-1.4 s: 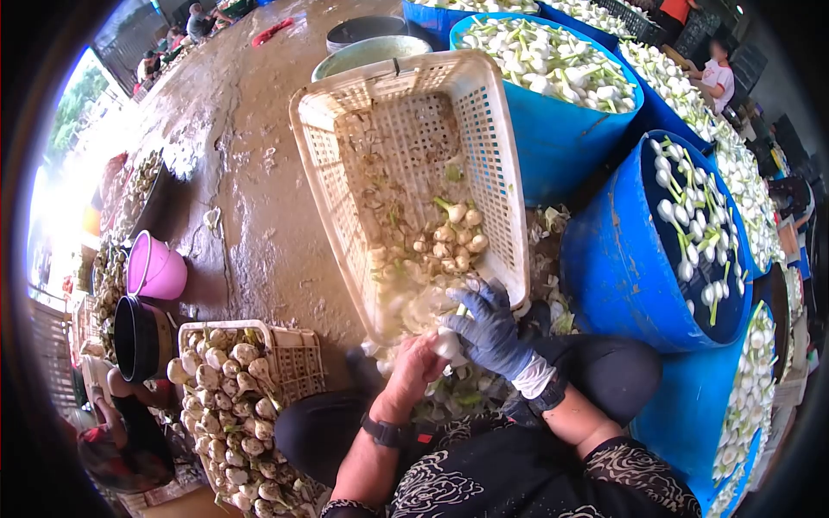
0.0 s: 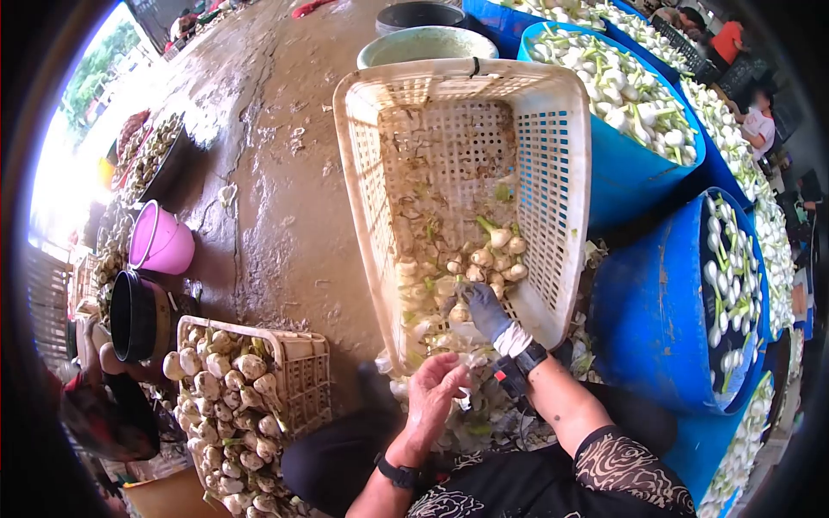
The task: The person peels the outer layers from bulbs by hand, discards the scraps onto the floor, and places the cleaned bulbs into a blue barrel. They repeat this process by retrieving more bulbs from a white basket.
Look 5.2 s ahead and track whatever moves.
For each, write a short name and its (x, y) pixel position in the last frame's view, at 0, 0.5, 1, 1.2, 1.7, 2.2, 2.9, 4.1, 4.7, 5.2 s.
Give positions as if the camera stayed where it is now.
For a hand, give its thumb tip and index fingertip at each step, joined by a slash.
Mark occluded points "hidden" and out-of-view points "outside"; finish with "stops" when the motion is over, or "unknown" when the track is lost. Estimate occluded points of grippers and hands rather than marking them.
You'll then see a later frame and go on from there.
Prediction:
garlic bulb with green stem: (460, 311) (450, 379) (471, 388) (470, 388) (466, 390) (471, 387) (480, 397) (477, 402) (478, 395) (472, 384)
left hand: (462, 367)/(458, 356) (455, 386)/(454, 364) (491, 409)/(462, 380) (492, 409)/(464, 380) (446, 383)/(466, 374) (487, 407)/(468, 373) (484, 414)/(479, 385) (468, 405)/(480, 383) (474, 404)/(479, 377) (481, 399)/(461, 363)
right hand: (456, 303)/(458, 291) (534, 325)/(520, 319) (481, 374)/(481, 376) (479, 370)/(476, 369) (484, 390)/(485, 369) (504, 367)/(509, 355) (498, 374)/(498, 362) (502, 388)/(500, 370) (503, 394)/(510, 377) (492, 387)/(497, 382)

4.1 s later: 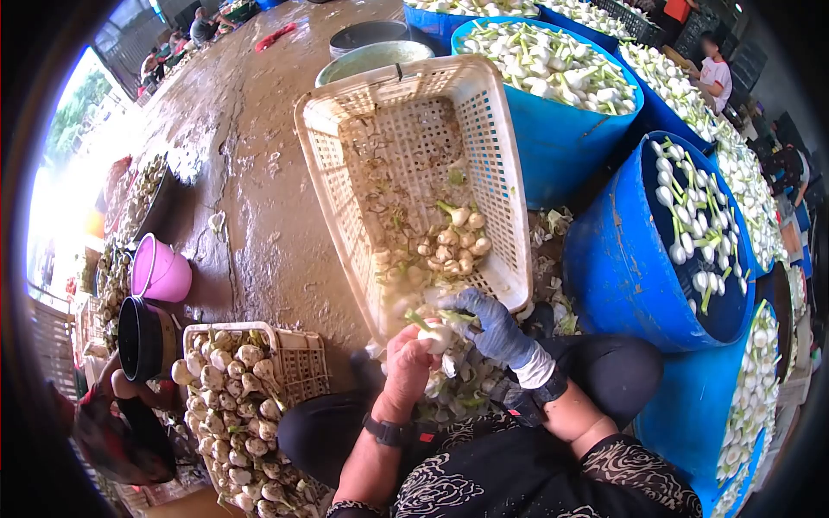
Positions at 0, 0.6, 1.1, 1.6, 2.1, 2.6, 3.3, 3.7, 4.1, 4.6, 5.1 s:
left hand: (426, 338)/(437, 322) (430, 337)/(435, 316) (442, 338)/(419, 307) (441, 339)/(424, 313) (440, 341)/(421, 315) (444, 342)/(430, 313) (439, 352)/(439, 322) (451, 347)/(432, 317) (447, 349)/(437, 324) (445, 341)/(420, 324) (456, 354)/(437, 320)
right hand: (456, 321)/(449, 303) (458, 328)/(461, 311) (449, 326)/(454, 321) (450, 326)/(451, 312) (457, 323)/(460, 316) (459, 319)/(453, 303) (460, 314)/(465, 307) (453, 328)/(451, 322) (471, 306)/(472, 300) (448, 334)/(446, 323) (462, 316)/(464, 312)

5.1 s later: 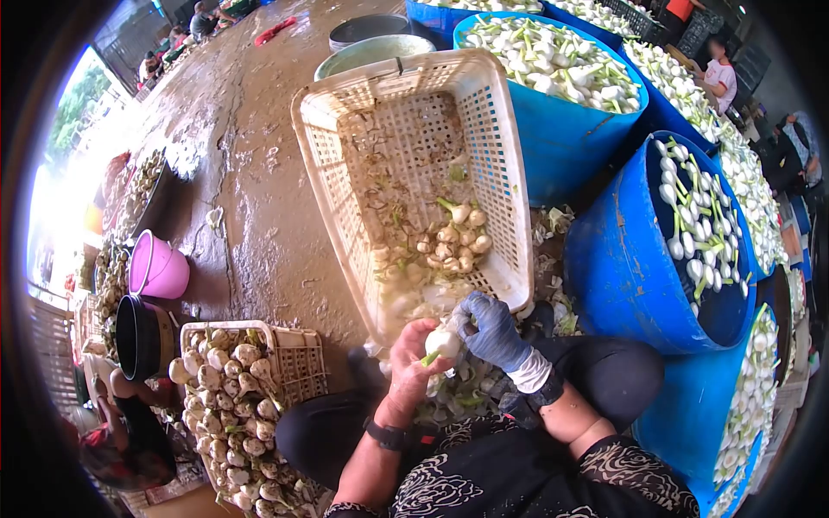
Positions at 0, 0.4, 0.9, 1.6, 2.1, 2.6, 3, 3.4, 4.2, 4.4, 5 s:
garlic bulb with green stem: (442, 343) (443, 344) (447, 307) hidden hidden hidden hidden hidden hidden hidden hidden
small garlic bulb: hidden hidden hidden (393, 270) (398, 279) (423, 317) (439, 329) (439, 324) (443, 322) (441, 314) (440, 331)
left hand: (455, 358)/(437, 322) (452, 359)/(449, 330) (459, 340)/(455, 360) (462, 358)/(453, 343) (408, 310)/(388, 294) (424, 327)/(414, 310) (423, 337)/(429, 323) (427, 335)/(431, 321) (429, 337)/(428, 319) (445, 331)/(433, 309) (447, 340)/(430, 313)
right hand: (462, 318)/(464, 314) (455, 327)/(452, 316) (456, 294)/(458, 288) (393, 281)/(388, 258) (414, 256)/(404, 262) (430, 315)/(425, 304) (446, 320)/(439, 314) (449, 316)/(441, 311) (453, 315)/(446, 306) (452, 311)/(446, 305) (441, 328)/(440, 317)

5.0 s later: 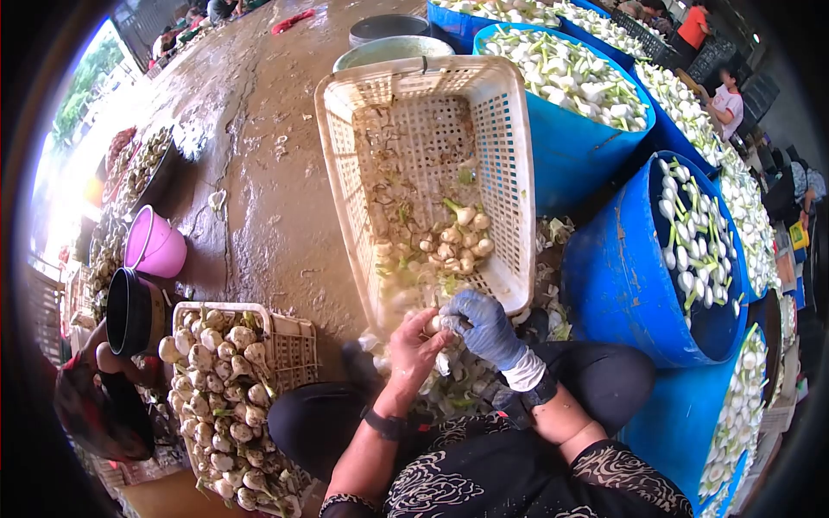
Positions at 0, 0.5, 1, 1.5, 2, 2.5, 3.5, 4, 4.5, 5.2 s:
small garlic bulb: (444, 324) (435, 329) (438, 326) (437, 332) (442, 339) (435, 334) (417, 349) (440, 348) hidden hidden
large garlic bulb with green stem: (464, 215) (464, 215) (464, 215) (464, 215) (464, 215) (464, 215) (464, 215) (464, 215) (461, 217) (410, 281)
left hand: (450, 334)/(434, 306) (442, 340)/(435, 315) (446, 334)/(438, 314) (438, 335)/(439, 322) (441, 348)/(439, 324) (447, 327)/(449, 333) (398, 326)/(419, 329) (425, 331)/(431, 327) (433, 312)/(439, 310) (403, 290)/(393, 279)
right hand: (447, 320)/(447, 309) (481, 291)/(480, 280) (456, 323)/(453, 316) (451, 330)/(453, 331) (449, 329)/(444, 328) (449, 346)/(447, 322) (482, 363)/(468, 377) (436, 347)/(431, 318) (445, 218)/(446, 203) (414, 283)/(401, 256)

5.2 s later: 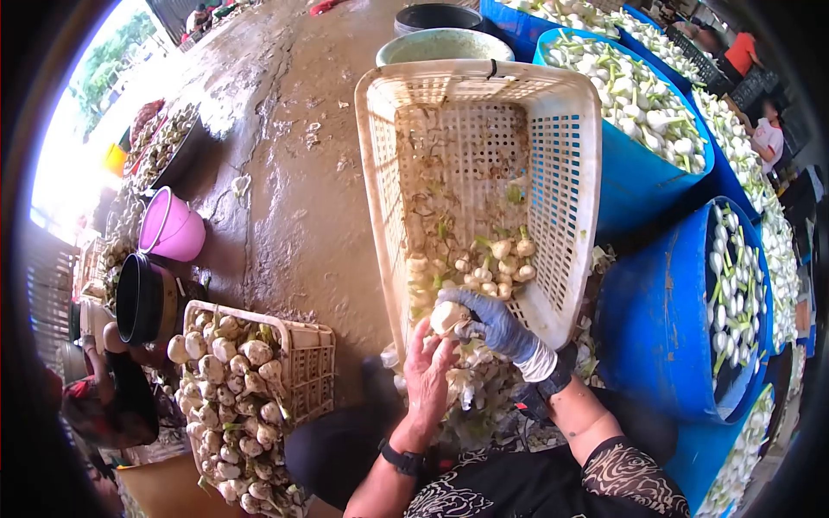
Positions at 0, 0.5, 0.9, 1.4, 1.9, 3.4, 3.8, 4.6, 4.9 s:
large garlic bulb with green stem: (448, 317) (456, 363) (464, 369) (481, 393) (469, 383) (468, 387) (481, 432) (507, 255) (641, 91)
left hand: (444, 340)/(432, 320) (459, 374)/(452, 344) (475, 384)/(456, 349) (480, 417)/(483, 376) (471, 379)/(478, 369) (480, 384)/(481, 376) (477, 428)/(495, 405) (443, 352)/(450, 344) (460, 352)/(461, 341)
right hand: (456, 330)/(445, 297) (487, 347)/(480, 329) (484, 367)/(481, 356) (507, 351)/(512, 348) (486, 387)/(488, 367) (479, 397)/(488, 385) (564, 387)/(541, 390) (526, 299)/(512, 295) (472, 264)/(475, 244)

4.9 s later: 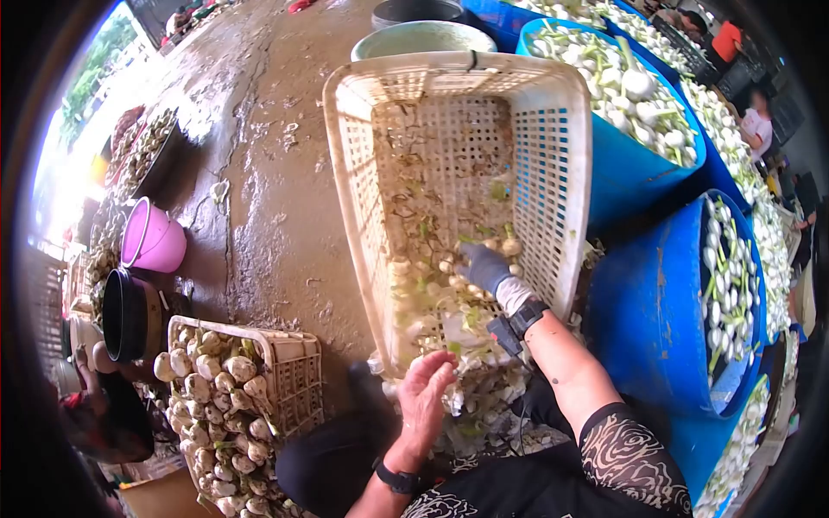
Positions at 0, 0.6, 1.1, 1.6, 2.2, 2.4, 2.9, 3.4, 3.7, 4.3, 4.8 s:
garlic bulb with long green stem: (464, 263) (425, 340) (447, 393) (460, 412) (469, 396) (471, 401) (470, 400) (465, 399) (470, 397) (479, 408) (469, 382)
left hand: (446, 365)/(447, 353) (412, 354)/(430, 344) (437, 393)/(449, 388) (458, 421)/(463, 394) (480, 412)/(462, 381) (462, 407)/(465, 387) (489, 412)/(471, 378) (477, 409)/(465, 378) (477, 408)/(467, 373) (486, 424)/(469, 384) (475, 401)/(466, 370)
right hand: (457, 267)/(459, 246) (436, 353)/(429, 322) (463, 407)/(467, 390) (484, 370)/(498, 375) (486, 384)/(485, 385) (491, 390)/(496, 386) (487, 388)/(492, 381) (512, 364)/(519, 367) (491, 389)/(486, 376) (505, 369)/(505, 372) (486, 398)/(483, 387)

